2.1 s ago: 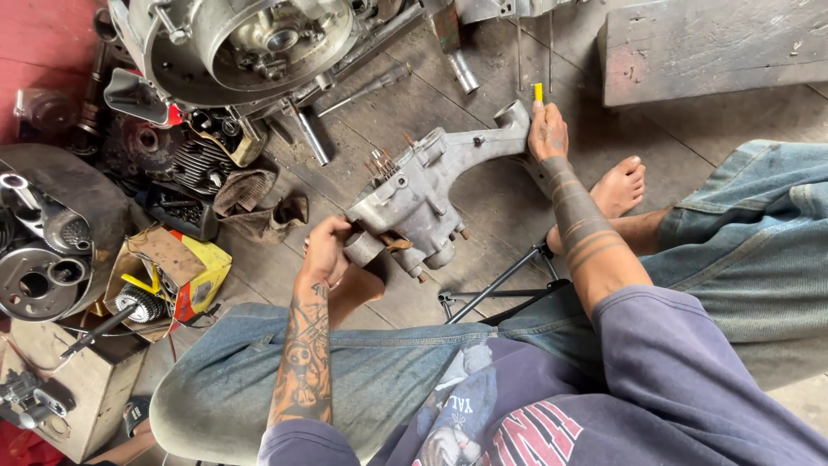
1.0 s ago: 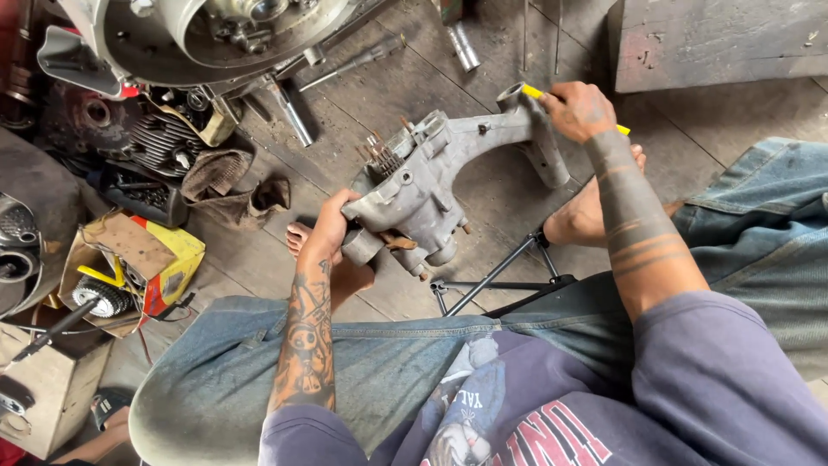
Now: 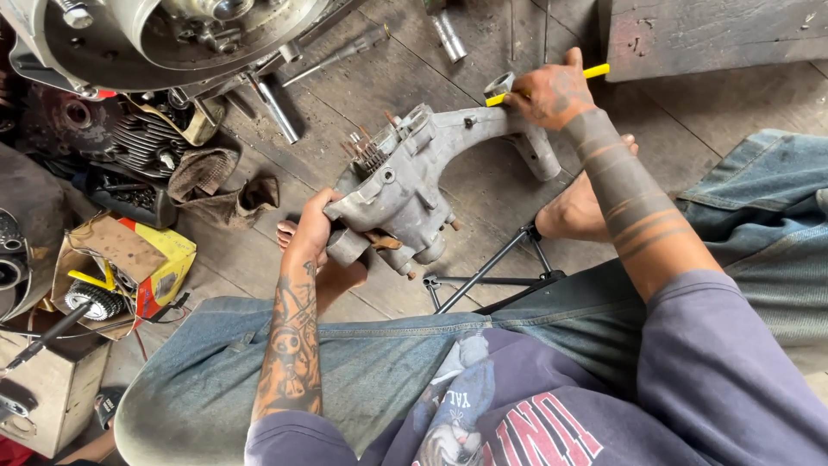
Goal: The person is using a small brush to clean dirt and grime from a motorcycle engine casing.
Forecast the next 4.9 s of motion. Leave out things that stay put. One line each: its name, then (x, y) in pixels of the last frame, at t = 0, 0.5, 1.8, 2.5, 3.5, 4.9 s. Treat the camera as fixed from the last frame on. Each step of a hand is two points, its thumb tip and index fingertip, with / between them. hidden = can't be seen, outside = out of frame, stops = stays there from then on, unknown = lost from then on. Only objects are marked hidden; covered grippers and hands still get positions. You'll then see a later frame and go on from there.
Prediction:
small yellow brush: (547, 85) (554, 81) (549, 82) (589, 65) (448, 152) (438, 160)
left hand: (333, 194)/(347, 204) (331, 195)/(344, 205) (328, 195)/(341, 206) (337, 195)/(352, 208) (349, 177)/(334, 170) (351, 179)/(324, 166)
right hand: (519, 87)/(530, 90) (519, 84)/(534, 89) (515, 83)/(528, 87) (541, 71)/(552, 75) (467, 163)/(457, 153) (447, 174)/(437, 158)

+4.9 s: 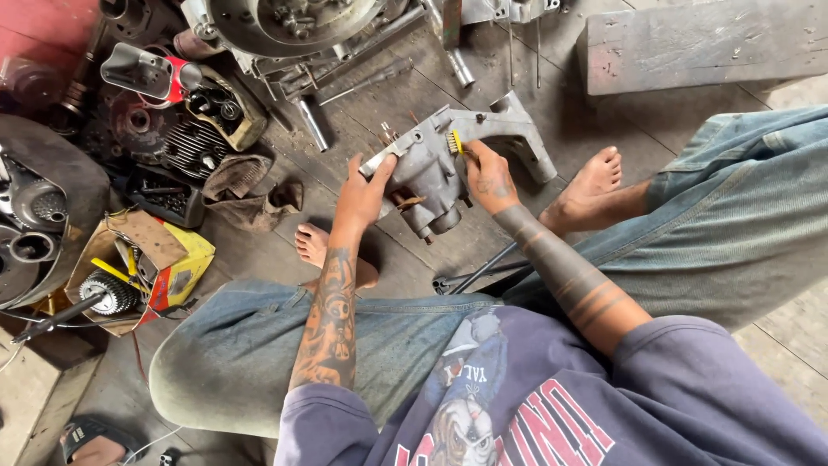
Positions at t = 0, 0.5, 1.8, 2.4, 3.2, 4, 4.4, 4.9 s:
gray metal engine casing: (435, 159) (432, 150) (430, 154) (426, 154) (432, 159) (438, 149) (432, 149) (426, 144)
small yellow brush: (459, 148) (456, 158) (458, 164) (460, 175) (452, 153) (448, 135) (444, 137) (478, 157)
left hand: (390, 151)/(358, 155) (390, 147)/(359, 150) (390, 147)/(358, 151) (386, 148)/(355, 153) (389, 151)/(358, 154) (392, 149)/(375, 148) (388, 148)/(373, 149) (378, 145)/(367, 149)
right hand: (467, 159)/(458, 147) (465, 170)/(455, 154) (462, 181)/(457, 163) (466, 188)/(457, 169) (460, 170)/(452, 150) (464, 153)/(449, 132) (460, 154)/(445, 132) (458, 157)/(451, 146)

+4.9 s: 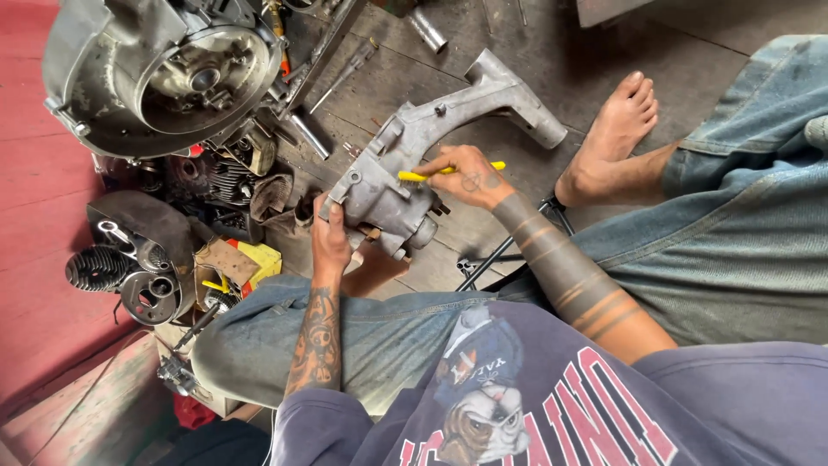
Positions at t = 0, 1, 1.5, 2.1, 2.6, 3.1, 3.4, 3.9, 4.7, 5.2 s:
gray metal engine casing: (392, 171) (396, 177) (387, 184) (388, 182) (388, 177) (391, 181) (408, 154) (401, 155) (409, 196) (371, 197)
small yellow brush: (450, 171) (432, 173) (482, 161) (466, 150) (503, 161) (534, 140) (557, 95) (559, 107) (608, 102) (538, 72)
left hand: (333, 201)/(337, 192) (344, 200)/(344, 194) (339, 207)/(339, 202) (339, 206)/(338, 201) (338, 203)/(337, 198) (338, 200)/(336, 198) (337, 180)/(331, 184) (329, 184)/(328, 188) (326, 209)/(342, 198) (297, 218)/(325, 221)
right hand: (427, 180)/(416, 168) (436, 177)/(441, 173) (453, 164)/(456, 154) (463, 157)/(466, 152) (477, 158)/(483, 154) (515, 125)/(521, 117) (535, 120)/(564, 97) (532, 141)/(563, 115) (550, 147)/(581, 119) (492, 120)/(516, 93)

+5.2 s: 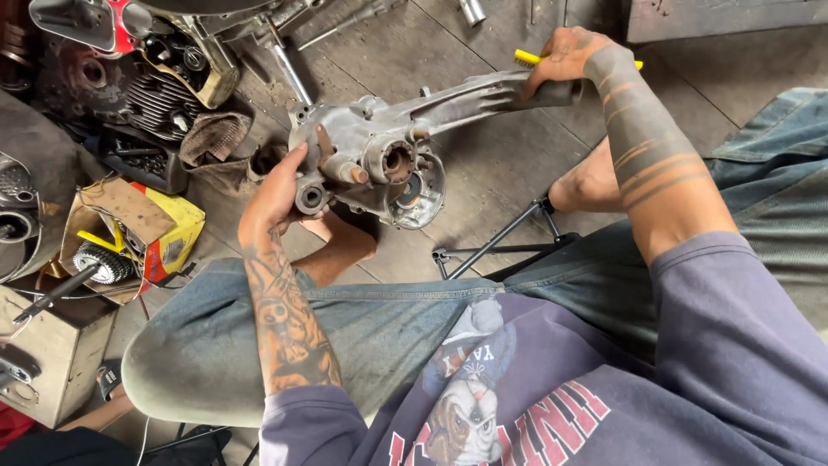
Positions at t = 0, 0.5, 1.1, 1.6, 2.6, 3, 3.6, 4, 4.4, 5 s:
gray metal engine casing: (386, 145) (395, 143) (386, 145) (389, 141) (389, 162) (406, 135) (402, 157) (400, 146) stops
small yellow brush: (577, 61) (579, 58) (570, 48) (584, 49) (531, 84) (524, 97) (514, 93) (515, 87) (472, 102) (502, 77)
left hand: (302, 144)/(326, 160) (337, 178)/(301, 131) (318, 171)/(298, 140) (332, 174)/(301, 142) (354, 178)/(313, 154) (386, 109)/(347, 102) (375, 139)/(376, 139) (363, 161)/(366, 161) (347, 157)/(357, 168) (344, 167)/(351, 167)
right hand: (526, 96)/(545, 79) (528, 88)/(546, 72) (515, 83)/(541, 69) (560, 79)/(583, 68) (505, 112)/(534, 102) (504, 114)/(530, 102) (482, 104)/(484, 103) (484, 99)/(485, 96) (450, 113)/(453, 108) (478, 89)/(480, 87)

